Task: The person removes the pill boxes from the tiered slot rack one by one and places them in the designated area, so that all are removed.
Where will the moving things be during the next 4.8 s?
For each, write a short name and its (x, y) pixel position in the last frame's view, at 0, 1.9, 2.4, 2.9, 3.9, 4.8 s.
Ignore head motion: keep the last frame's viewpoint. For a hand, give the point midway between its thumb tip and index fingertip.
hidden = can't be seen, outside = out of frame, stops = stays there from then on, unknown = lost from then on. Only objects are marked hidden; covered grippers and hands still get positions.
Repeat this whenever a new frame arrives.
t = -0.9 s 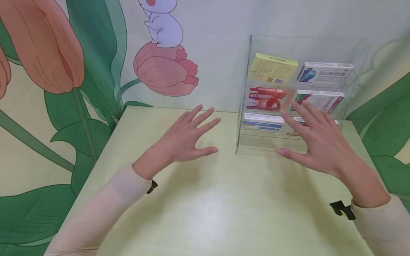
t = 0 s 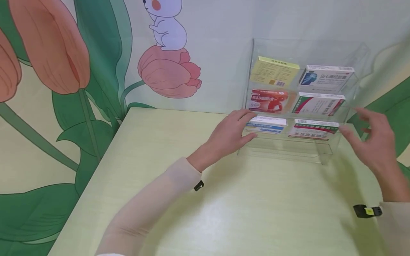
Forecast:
blue, white and orange pill box: (266, 126) (268, 127) (274, 120) (247, 105) (160, 125) (159, 130)
left hand: (252, 126) (258, 122) (262, 118) (230, 106) (156, 123) (155, 129)
right hand: (337, 119) (324, 132) (323, 130) unknown

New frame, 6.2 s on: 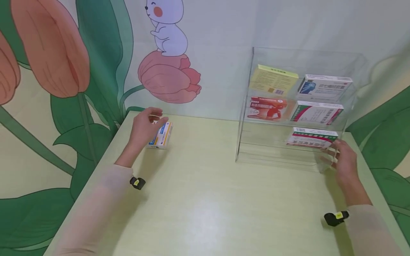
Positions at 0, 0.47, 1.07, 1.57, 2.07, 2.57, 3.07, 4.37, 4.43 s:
white, green and magenta pill box: (312, 138) (312, 138) (312, 138) (314, 139) (312, 136) (309, 131) (306, 131) (303, 128) (303, 128)
left hand: (168, 116) (236, 112) (299, 124) (310, 133) (306, 137) (300, 131) (291, 129) stops

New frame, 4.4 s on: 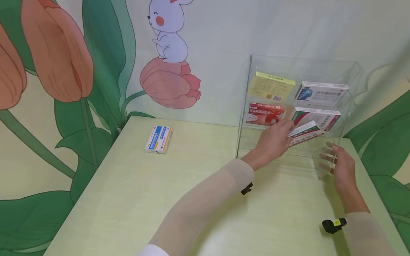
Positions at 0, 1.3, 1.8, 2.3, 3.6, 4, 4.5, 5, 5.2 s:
white, green and magenta pill box: (302, 134) (218, 107) (187, 126) (173, 139) (184, 142) stops
left hand: (286, 135) (208, 111) (181, 125) (170, 137) (180, 140) stops

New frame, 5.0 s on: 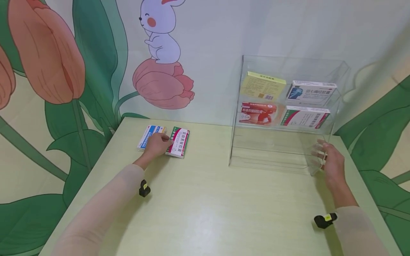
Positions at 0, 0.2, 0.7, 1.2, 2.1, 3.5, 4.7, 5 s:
left hand: (174, 139) (174, 140) (173, 136) (205, 120) (258, 110) stops

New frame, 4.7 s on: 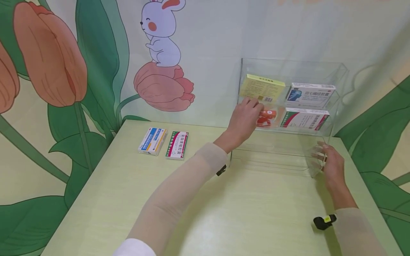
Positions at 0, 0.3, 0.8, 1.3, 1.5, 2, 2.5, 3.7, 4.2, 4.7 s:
red pill box: (261, 117) (261, 112) (245, 94) (210, 113) (204, 125) (204, 142) (204, 146) stops
left hand: (256, 114) (257, 111) (233, 95) (202, 111) (198, 122) (198, 138) (199, 143) (198, 145) (199, 140) (215, 127)

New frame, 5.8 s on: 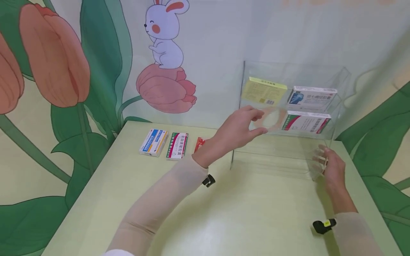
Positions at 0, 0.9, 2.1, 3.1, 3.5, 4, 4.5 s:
white, green and magenta pill box: (306, 122) (306, 122) (307, 121) (300, 113) (299, 113) (273, 113) (226, 115)
left hand: (261, 125) (291, 123) (296, 125) (281, 115) (278, 116) (255, 116) (214, 117)

